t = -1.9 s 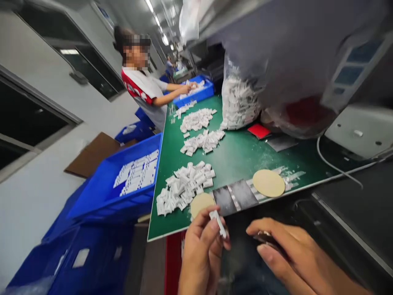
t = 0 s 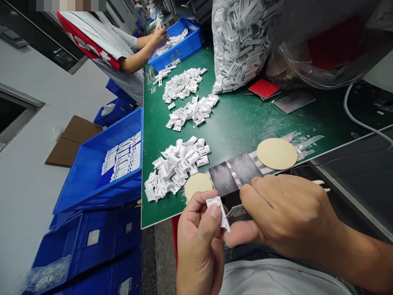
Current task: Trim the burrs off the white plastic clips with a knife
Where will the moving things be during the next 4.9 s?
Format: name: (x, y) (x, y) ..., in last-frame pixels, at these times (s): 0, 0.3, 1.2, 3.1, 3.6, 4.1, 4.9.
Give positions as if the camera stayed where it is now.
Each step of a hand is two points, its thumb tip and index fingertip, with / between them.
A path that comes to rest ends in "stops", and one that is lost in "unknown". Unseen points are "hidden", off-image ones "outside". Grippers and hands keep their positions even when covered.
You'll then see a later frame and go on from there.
utility knife: (241, 210) (242, 211) (263, 232) hidden (290, 214) (257, 233) (254, 243)
white plastic clip: (219, 213) (220, 210) (192, 228) hidden hidden hidden hidden
white plastic clip: hidden hidden hidden hidden (201, 138) (224, 221) (227, 235)
left hand: (218, 201)/(211, 194) (219, 198)/(214, 192) (191, 227)/(188, 221) unknown
right hand: (227, 233)/(255, 212) (229, 223)/(255, 211) (258, 259)/(269, 242) unknown

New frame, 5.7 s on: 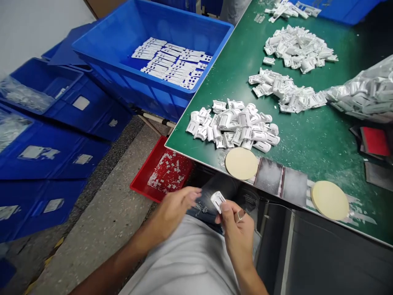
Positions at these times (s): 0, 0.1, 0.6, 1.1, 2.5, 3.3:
utility knife: (239, 216) (242, 219) (267, 230) (263, 221) (275, 227) (268, 231)
white plastic clip: (218, 201) (220, 202) (244, 208) (247, 214) (248, 212) (260, 226)
left hand: (194, 192)/(199, 192) (219, 203)/(224, 199) (248, 201)/(249, 197) (252, 205)/(250, 203) (253, 205)/(246, 204) (263, 213)/(258, 216)
right hand: (224, 204)/(215, 214) (226, 206)/(216, 215) (256, 233)/(257, 227) (249, 228)/(267, 233) (262, 239)/(252, 227) (258, 248)/(267, 236)

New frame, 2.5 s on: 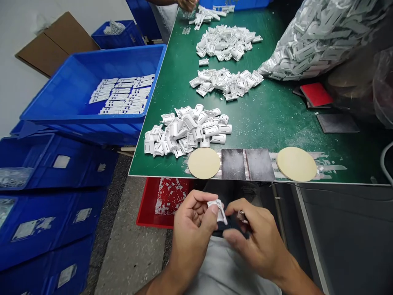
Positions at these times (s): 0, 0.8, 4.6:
utility knife: (243, 216) (239, 223) (277, 206)
white plastic clip: (217, 211) (224, 222) (244, 177)
left hand: (218, 203)/(216, 203) (223, 207)/(224, 212) (241, 178)/(238, 174)
right hand: (224, 236)/(227, 224) (223, 247)/(244, 227) (254, 187)/(245, 174)

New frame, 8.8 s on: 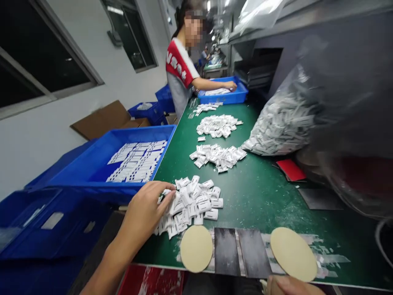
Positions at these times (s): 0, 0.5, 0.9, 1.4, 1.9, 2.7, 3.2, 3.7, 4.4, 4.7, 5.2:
left hand: (175, 188)/(175, 186) (200, 163)/(199, 160) unknown

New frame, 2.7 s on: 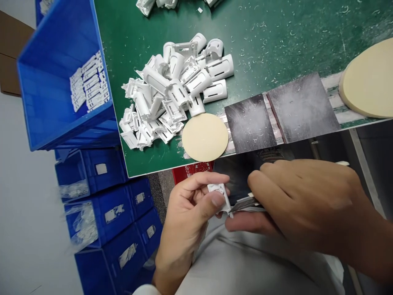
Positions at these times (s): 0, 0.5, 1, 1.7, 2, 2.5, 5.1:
utility knife: (247, 202) (242, 193) (243, 197) (250, 184) (239, 202) (239, 195) hidden
white plastic clip: (219, 198) (216, 201) (216, 197) (216, 209) (208, 209) (192, 200) hidden
left hand: (221, 190)/(221, 178) (221, 190)/(217, 178) (219, 187)/(217, 177) (212, 189)/(215, 187) (194, 192)/(212, 189) (179, 176)/(197, 190) outside
right hand: (229, 220)/(271, 206) (221, 219)/(264, 196) (226, 206)/(270, 204) (226, 187)/(235, 220) (212, 203)/(231, 221) (217, 212)/(225, 192) unknown

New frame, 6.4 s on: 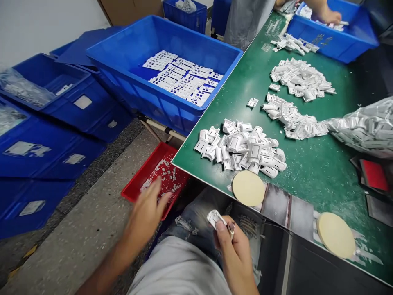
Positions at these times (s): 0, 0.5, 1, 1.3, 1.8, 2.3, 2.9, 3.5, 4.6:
utility knife: (231, 229) (274, 260) (275, 252) (277, 251) (276, 256) (277, 270) (288, 266) (278, 253) (296, 291)
white plastic clip: (216, 220) (244, 229) (259, 241) (260, 242) (260, 241) (261, 243) (267, 248) (269, 254) (264, 228)
left hand: (168, 196)/(166, 182) (249, 215)/(253, 213) (275, 237)/(267, 229) (275, 235)/(267, 229) (276, 235)/(267, 230) (276, 235)/(267, 231) (271, 227)/(271, 240) (272, 228)/(273, 246) (263, 207)/(265, 215)
right hand: (219, 223)/(212, 238) (267, 259)/(260, 238) (261, 268)/(286, 265) (264, 269)/(288, 266) (266, 268)/(287, 270) (270, 280)/(282, 277) (272, 272)/(266, 248) (267, 269)/(276, 255) outside/(286, 294)

